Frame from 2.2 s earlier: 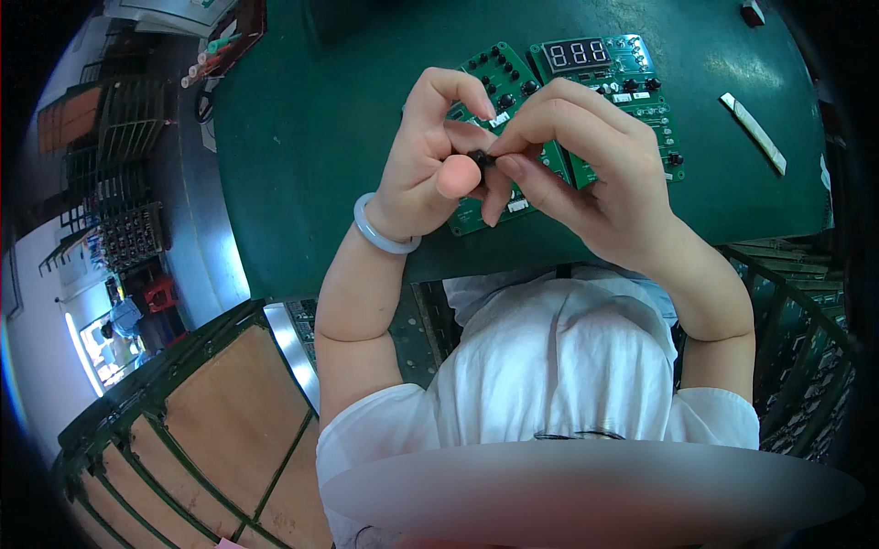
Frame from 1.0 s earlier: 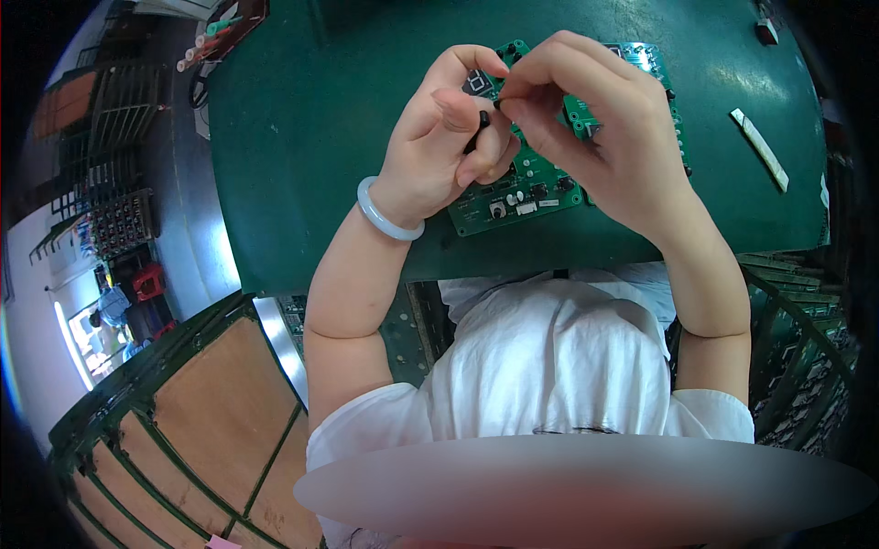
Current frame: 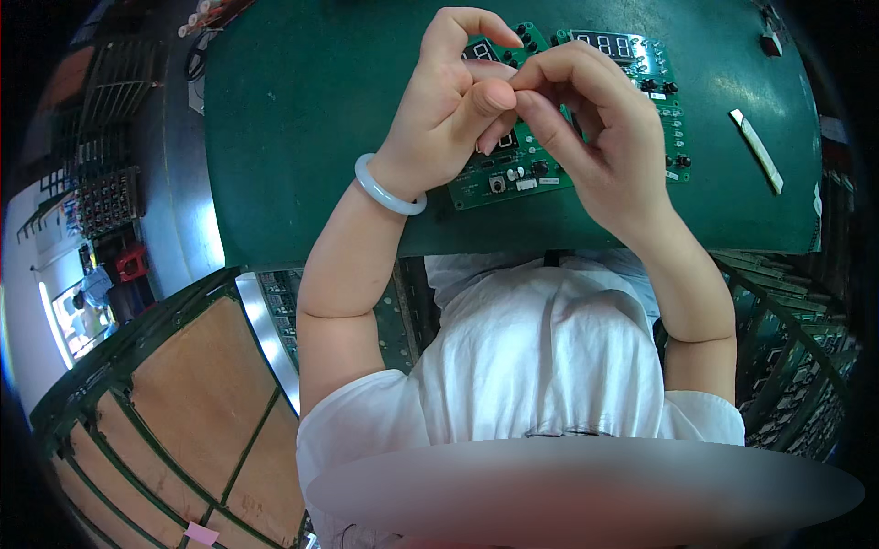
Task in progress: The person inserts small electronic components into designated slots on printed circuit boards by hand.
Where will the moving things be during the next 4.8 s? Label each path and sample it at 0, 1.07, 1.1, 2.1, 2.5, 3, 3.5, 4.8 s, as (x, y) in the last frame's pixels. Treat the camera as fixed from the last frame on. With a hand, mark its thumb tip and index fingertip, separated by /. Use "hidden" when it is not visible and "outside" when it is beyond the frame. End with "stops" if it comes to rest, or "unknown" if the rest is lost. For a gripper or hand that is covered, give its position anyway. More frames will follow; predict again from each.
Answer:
left hand: (506, 102)/(502, 40) (444, 218)/(431, 206) (446, 215)/(434, 202) (523, 138)/(518, 120) (523, 139)/(519, 132) (481, 160)/(522, 133) (479, 179)/(524, 142) (459, 89)/(545, 146)
right hand: (515, 109)/(514, 89) (567, 123)/(566, 112) (571, 127)/(565, 112) (568, 155)/(567, 146) (562, 133)/(556, 127) (592, 158)/(559, 140) (581, 153)/(548, 116) (548, 135)/(538, 121)

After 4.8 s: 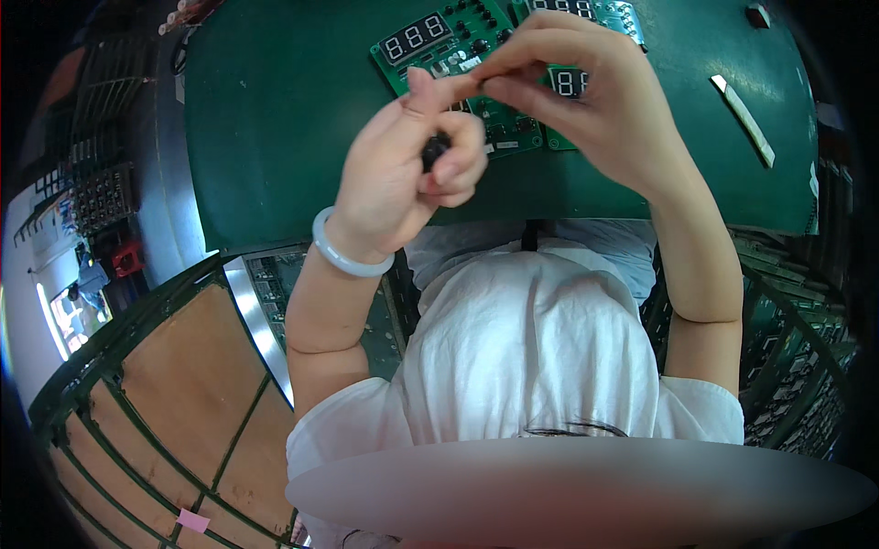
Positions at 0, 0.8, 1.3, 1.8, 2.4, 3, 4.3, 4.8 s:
handful of small black caps: (435, 148) hidden hidden (462, 255) (510, 267) (508, 272) (498, 254) (502, 257)
left hand: (402, 57)/(496, 108) (352, 208)/(358, 235) (475, 232)/(474, 225) (461, 235)/(479, 232) (499, 238)/(547, 235) (496, 239)/(545, 245) (499, 230)/(530, 239) (505, 235)/(535, 243)
right hand: (500, 97)/(488, 84) (583, 197)/(572, 182) (514, 268)/(505, 258) (560, 255)/(558, 251) (559, 271)/(554, 258) (551, 244)/(544, 233) (530, 116)/(517, 95) (499, 110)/(504, 97)

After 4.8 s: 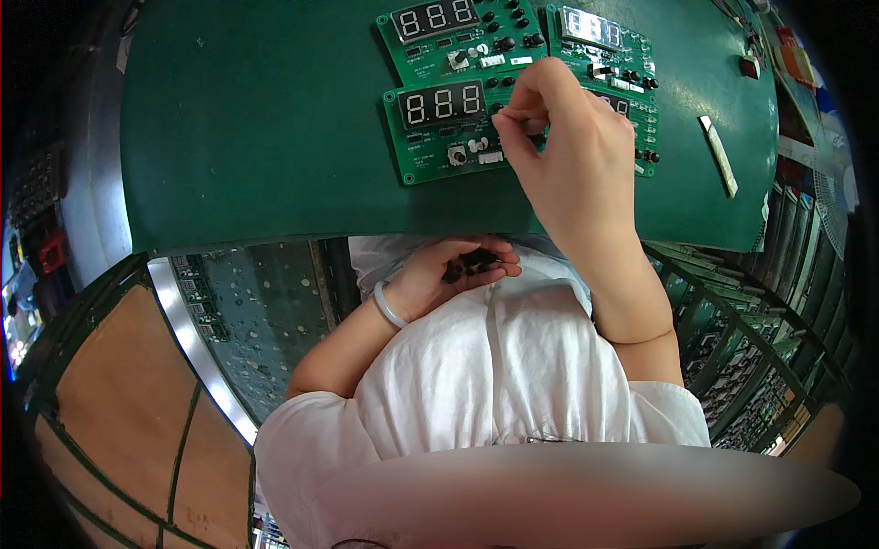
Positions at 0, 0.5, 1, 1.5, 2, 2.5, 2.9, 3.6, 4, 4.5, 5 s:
green circuit board with display: (461, 126) (461, 126) (463, 115) (433, 116) (435, 103) stops
green circuit board with display: (602, 48) (602, 48) (589, 47) (554, 62) (550, 73) (641, 98) stops
green circuit board with display: (621, 124) (621, 124) (621, 124) (621, 124) (575, 164) (586, 166) (598, 164) stops
handful of small black caps: (471, 264) hidden hidden hidden hidden hidden (538, 163) (586, 44) (596, 75) (603, 76) (611, 83)
left hand: (477, 241)/(505, 250) (476, 251)/(471, 298) (479, 188)/(522, 151) (437, 188)/(478, 148) (486, 205)/(513, 154) (523, 211)/(538, 164) (535, 108)/(578, 117) (575, 2)/(625, 19) (588, 31)/(624, 45) (601, 38)/(632, 48) (605, 32)/(632, 43)
right hand: (508, 114)/(528, 104) (582, 112)/(609, 102) (613, 91)/(644, 31) (543, 92)/(567, 35) (522, 96)/(531, 29) (608, 90)/(619, 40) (712, 127)/(685, 99) (651, 51)/(656, 36) (637, 79)/(646, 64) (627, 74)/(638, 59) (642, 60)/(653, 45)

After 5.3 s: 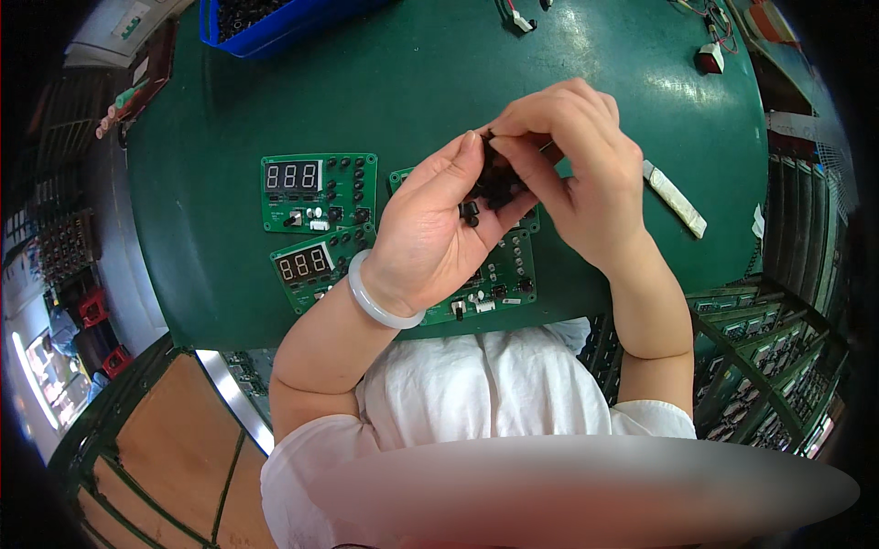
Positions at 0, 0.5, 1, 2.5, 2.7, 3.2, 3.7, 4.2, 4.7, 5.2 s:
small black cap: (489, 136) (475, 130) (499, 140) (486, 153) (518, 142) (499, 149) hidden hidden hidden hidden
left hand: (452, 128)/(521, 119) (443, 128)/(507, 115) (370, 106)/(424, 115) (446, 179)/(449, 176) (449, 173)/(452, 171) (465, 155)/(479, 135) (451, 140)/(450, 122) (446, 132)/(449, 122) (458, 137)/(458, 129) (460, 134)/(462, 128)
right hand: (512, 139)/(516, 131) (488, 133)/(490, 121) (510, 135)/(507, 120) (506, 156)/(507, 145) (536, 147)/(529, 134) (529, 154)/(524, 145) (537, 171)/(531, 156) (525, 154)/(515, 143) (537, 161)/(523, 153) (546, 164)/(525, 157)

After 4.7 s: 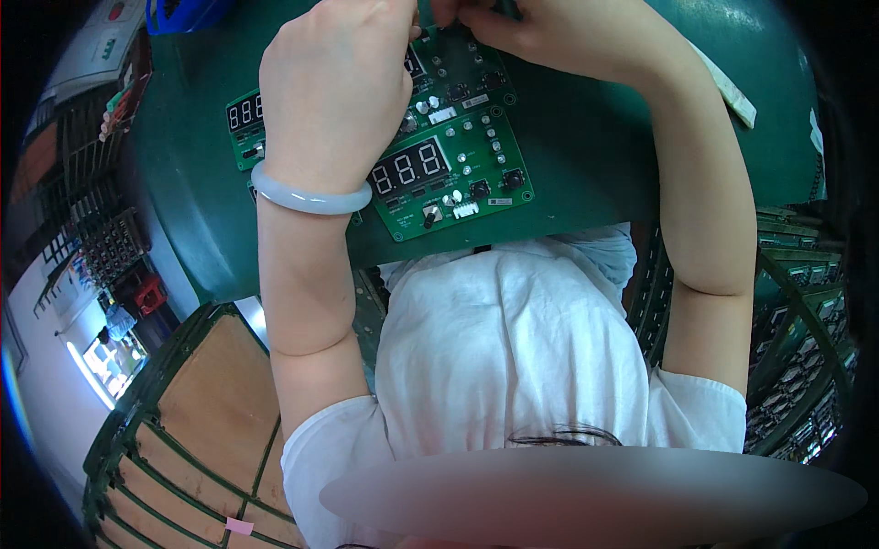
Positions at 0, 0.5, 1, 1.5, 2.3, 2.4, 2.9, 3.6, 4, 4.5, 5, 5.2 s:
handful of small black caps: hidden hidden hidden hidden hidden hidden hidden (442, 165) (437, 183) (449, 190) (486, 202) (480, 201)
left hand: (399, 29)/(398, 21) (403, 26)/(404, 19) (406, 31)/(407, 27) (386, 71)/(416, 44) (386, 68)/(429, 34) (375, 59)/(415, 29) (374, 49)/(406, 35) (356, 130)/(456, 55) (360, 149)/(454, 65) (374, 155)/(470, 67) (413, 153)/(517, 93) (408, 156)/(519, 96)
right hand: (488, 25)/(469, 21) (501, 26)/(475, 26) (502, 28)/(487, 27) (518, 28)/(504, 27) (534, 33)/(501, 32) (530, 19)/(495, 19) (477, 19)/(454, 13) (620, 492)/(612, 483) (609, 438)/(613, 430) (602, 359)/(620, 352) (533, 151)/(518, 137) (534, 158)/(514, 148)

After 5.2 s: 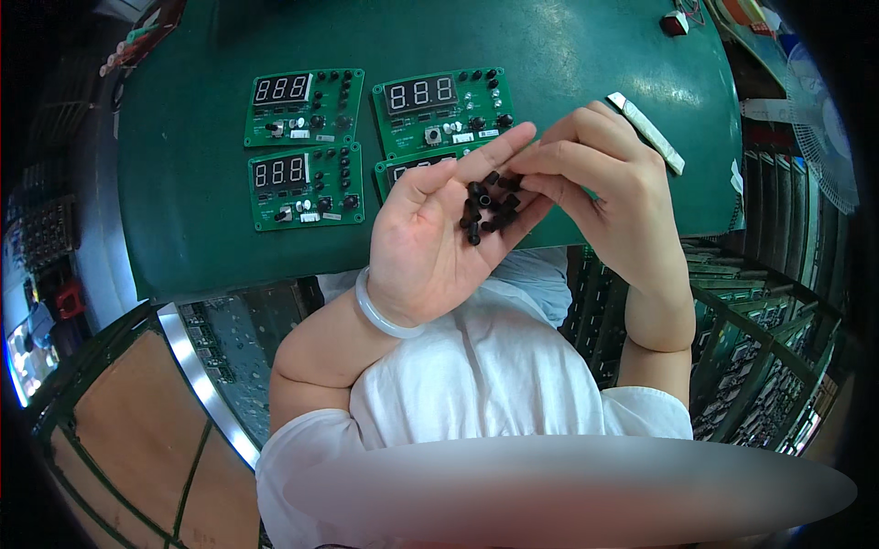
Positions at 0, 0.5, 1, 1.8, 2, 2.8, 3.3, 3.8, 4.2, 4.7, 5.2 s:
handful of small black caps: (490, 206) (488, 205) (492, 214) (488, 221) (447, 229) (372, 255) (371, 253) (372, 252) (372, 249) (368, 231) (406, 221)
small black cap: hidden hidden hidden (526, 164) (527, 96) (508, 95) (506, 96) (506, 96) hidden hidden hidden
left hand: (443, 157)/(531, 132) (468, 170)/(528, 133) (489, 187)/(528, 139) (492, 188)/(537, 144) (447, 193)/(495, 145) (367, 238)/(405, 181) (363, 240)/(403, 177) (365, 239)/(405, 176) (363, 227)/(399, 165) (347, 205)/(399, 147) (361, 181)/(435, 138)
right hand: (538, 177)/(531, 164) (540, 197)/(537, 172) (547, 217)/(532, 182) (549, 192)/(553, 171) (546, 107)/(547, 93) (528, 101)/(529, 93) (535, 113)/(536, 100) (530, 109)/(529, 99) (503, 94)/(507, 84) (490, 95)/(494, 90) (460, 174)/(449, 158)

